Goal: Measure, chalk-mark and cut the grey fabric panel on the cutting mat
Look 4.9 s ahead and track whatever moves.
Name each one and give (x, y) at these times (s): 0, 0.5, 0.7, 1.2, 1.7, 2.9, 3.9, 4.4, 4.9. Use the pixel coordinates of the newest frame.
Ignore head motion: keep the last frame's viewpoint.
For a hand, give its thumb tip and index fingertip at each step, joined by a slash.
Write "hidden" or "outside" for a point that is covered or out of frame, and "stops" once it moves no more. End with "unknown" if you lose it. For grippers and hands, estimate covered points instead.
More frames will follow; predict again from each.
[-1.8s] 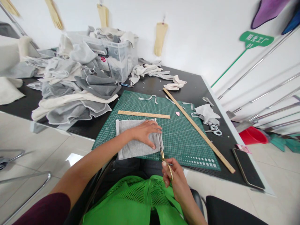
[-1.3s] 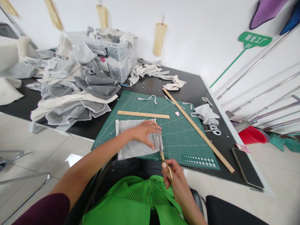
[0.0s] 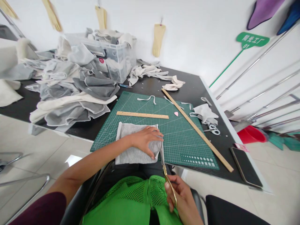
gold-handled scissors: (166, 174) (165, 170) (164, 167) (163, 166) (162, 165) (162, 166) (162, 169) (164, 162) (161, 159)
left hand: (153, 160)/(164, 142) (156, 153)/(164, 140) (154, 153)/(161, 138) (153, 155)/(162, 137) (153, 155)/(162, 137) (153, 155)/(162, 136) (155, 150)/(161, 136) (153, 150)/(160, 132) (154, 149)/(160, 131)
right hand: (166, 180)/(165, 181) (165, 174)/(164, 177) (163, 171)/(163, 174) (162, 170)/(163, 173) (162, 168)/(162, 171) (163, 170)/(161, 172) (163, 174)/(161, 174) (165, 165)/(165, 171) (160, 160)/(162, 164)

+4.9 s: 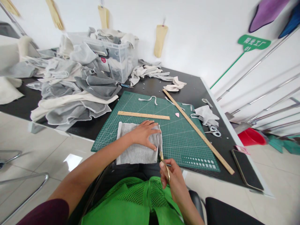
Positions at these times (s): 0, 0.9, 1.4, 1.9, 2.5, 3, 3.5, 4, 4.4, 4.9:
gold-handled scissors: (163, 160) (162, 160) (163, 162) (164, 169) (163, 159) stops
right hand: (161, 162)/(163, 166) (162, 163)/(162, 166) (163, 167)/(162, 168) (164, 174)/(163, 176) (161, 162)/(163, 166) (160, 163)/(161, 166) stops

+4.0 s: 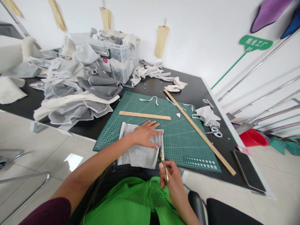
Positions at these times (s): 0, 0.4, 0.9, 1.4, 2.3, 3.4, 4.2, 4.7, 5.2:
gold-handled scissors: (163, 161) (162, 160) (162, 160) (163, 161) (169, 171) (167, 162) (166, 164) stops
right hand: (161, 164)/(162, 167) (161, 164)/(161, 166) (162, 164)/(161, 166) (162, 165)/(161, 167) (170, 176)/(168, 177) (166, 165)/(167, 169) (165, 168)/(166, 172) (164, 168)/(164, 172) (166, 169)/(166, 173)

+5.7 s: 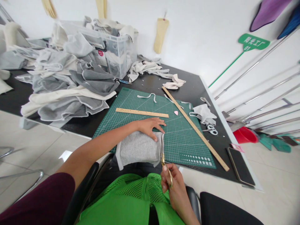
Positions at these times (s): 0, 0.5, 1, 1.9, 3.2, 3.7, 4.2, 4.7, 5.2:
gold-handled scissors: (164, 162) (164, 164) (164, 160) (162, 157) (162, 158) (163, 155) (162, 154) (162, 154) (162, 152)
right hand: (165, 167)/(164, 171) (163, 168)/(163, 172) (166, 162)/(166, 168) (163, 160)/(163, 165) (161, 162)/(162, 165) (163, 157)/(163, 163) (162, 156)/(162, 161) (161, 157)/(162, 161) (161, 154)/(162, 159)

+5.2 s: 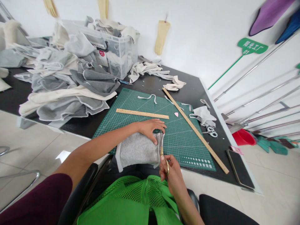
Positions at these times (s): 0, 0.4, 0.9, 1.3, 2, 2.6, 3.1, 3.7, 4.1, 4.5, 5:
grey fabric panel: (138, 149) (138, 149) (138, 150) (138, 150) (137, 150) (137, 150) (137, 149) (137, 150) (137, 150) (141, 149) (147, 137)
gold-handled scissors: (162, 154) (162, 153) (162, 152) (162, 152) (162, 153) (162, 155) (162, 152) (161, 151) (161, 151) (169, 162) (164, 154)
left hand: (156, 146)/(165, 135) (157, 145)/(164, 136) (156, 146)/(161, 138) (156, 146)/(161, 139) (156, 146)/(162, 139) (157, 146)/(162, 138) (156, 146)/(162, 138) (156, 146)/(162, 138) (156, 146)/(162, 138) (157, 139)/(165, 124) (154, 120)/(156, 112)
right hand: (162, 156)/(163, 161) (162, 156)/(163, 161) (161, 154)/(162, 160) (162, 154)/(163, 159) (162, 156)/(162, 161) (161, 157)/(162, 161) (161, 155)/(162, 159) (161, 154)/(161, 157) (160, 154)/(161, 158) (170, 165)/(171, 170) (170, 154)/(169, 162)

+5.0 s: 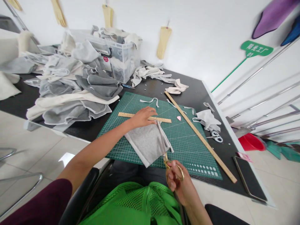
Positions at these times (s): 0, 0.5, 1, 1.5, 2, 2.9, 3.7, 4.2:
grey fabric panel: (148, 141) (174, 137) (171, 140) (160, 136) (160, 139) (163, 137) stops
gold-handled scissors: (166, 160) (183, 155) (183, 154) (173, 162) (161, 160) (161, 162) (164, 160) (160, 191)
left hand: (156, 124)/(158, 116) (165, 149)/(160, 147) (159, 167)/(165, 160) (150, 157)/(150, 143) (144, 165)/(143, 155) (149, 176)/(149, 149) (145, 169)/(147, 153) (143, 169)/(146, 159)
right hand: (172, 161)/(171, 169) (187, 154)/(186, 160) (188, 156)/(185, 160) (175, 166)/(175, 172) (166, 164)/(165, 172) (166, 165)/(166, 171) (166, 169)/(163, 162) (166, 208)/(160, 202)

